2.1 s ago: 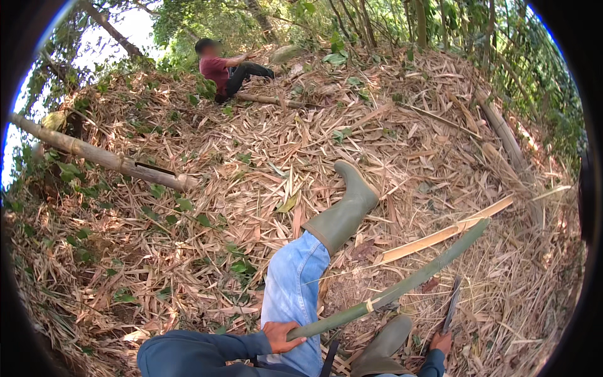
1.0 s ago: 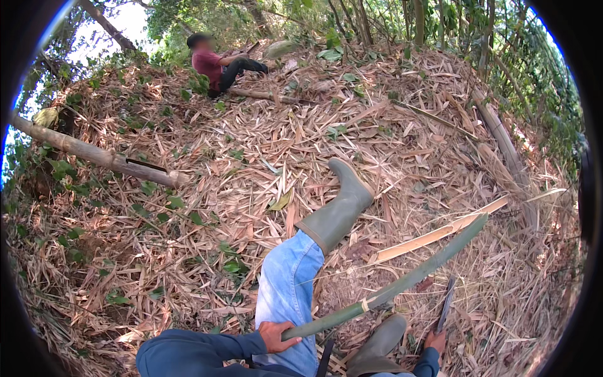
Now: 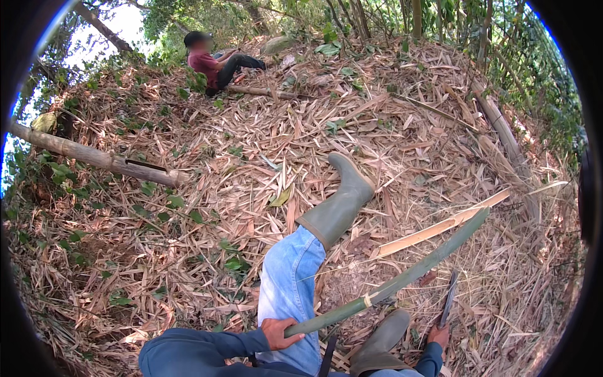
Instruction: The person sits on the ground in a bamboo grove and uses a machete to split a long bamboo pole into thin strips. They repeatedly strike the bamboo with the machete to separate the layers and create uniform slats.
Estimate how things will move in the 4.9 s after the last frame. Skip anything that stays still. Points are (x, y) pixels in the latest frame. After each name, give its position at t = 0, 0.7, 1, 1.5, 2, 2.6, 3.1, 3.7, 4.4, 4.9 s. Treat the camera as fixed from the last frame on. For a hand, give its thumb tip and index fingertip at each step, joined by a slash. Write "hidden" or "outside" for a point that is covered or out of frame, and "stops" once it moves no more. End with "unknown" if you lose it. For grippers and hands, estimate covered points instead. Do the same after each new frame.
green-backed bamboo slat: (396, 285) (394, 285) (394, 284) (394, 285) (394, 285) (393, 285) (393, 285) (391, 287) (381, 292) (374, 298)
machete: (449, 302) (449, 300) (449, 300) (449, 301) (450, 300) (449, 300) (448, 301) (447, 301) (362, 319) (398, 294)
left hand: (303, 336)/(297, 327) (304, 336)/(298, 326) (303, 336)/(297, 327) (303, 336)/(298, 325) (303, 336)/(298, 326) (303, 336)/(297, 327) (302, 336)/(296, 328) (301, 337)/(294, 328) (321, 332)/(312, 336) (311, 338)/(299, 343)
right hand: (436, 325)/(443, 325) (437, 324)/(442, 326) (437, 324)/(442, 326) (436, 324)/(444, 325) (435, 324)/(442, 325) (437, 323)/(441, 326) (436, 324)/(442, 326) (435, 325)/(441, 326) (391, 338)/(399, 335) (411, 324)/(416, 322)

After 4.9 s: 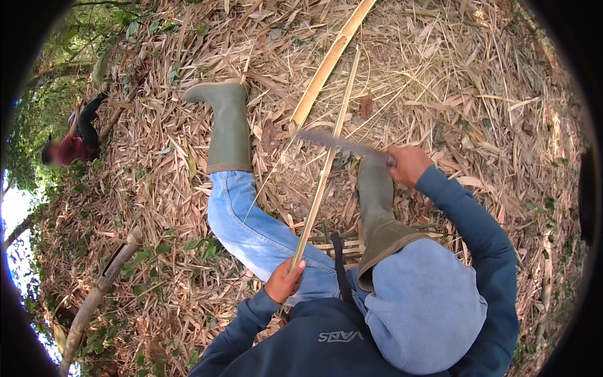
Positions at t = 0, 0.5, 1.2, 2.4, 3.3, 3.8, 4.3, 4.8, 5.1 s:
green-backed bamboo slat: (326, 172) (328, 180) (321, 188) (320, 187) (317, 189) (317, 187) (317, 189) (313, 194) (313, 188)
machete: (351, 147) (393, 96) (349, 161) (355, 154) (339, 203) (384, 97) (368, 136) (364, 131) (384, 104)
left hand: (303, 258)/(300, 271) (287, 283)/(285, 297) (284, 281)/(291, 298) (289, 268)/(295, 279) (285, 283)/(290, 292) (279, 281)/(285, 292) (283, 279)/(288, 289) (278, 286)/(284, 296) (281, 279)/(285, 288)
right hand: (391, 165)/(395, 158) (408, 128)/(412, 124) (388, 169)/(392, 161) (392, 179)/(395, 170) (388, 195)/(387, 184) (407, 123)/(408, 122) (401, 159)/(403, 150) (396, 146)/(402, 144) (405, 134)/(411, 136)

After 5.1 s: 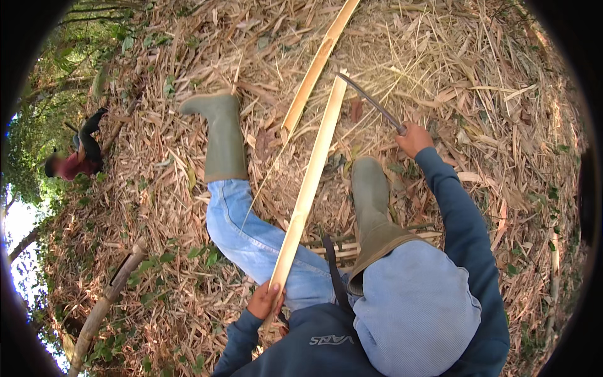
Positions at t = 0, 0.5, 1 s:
green-backed bamboo slat: (307, 193) (302, 193) (294, 172)
machete: (375, 105) (380, 119) (386, 127)
left hand: (278, 284)/(283, 292) (270, 280)/(268, 280) (252, 264)/(244, 263)
right hand: (398, 133)/(405, 135) (398, 151)/(405, 149) (399, 157)/(404, 153)

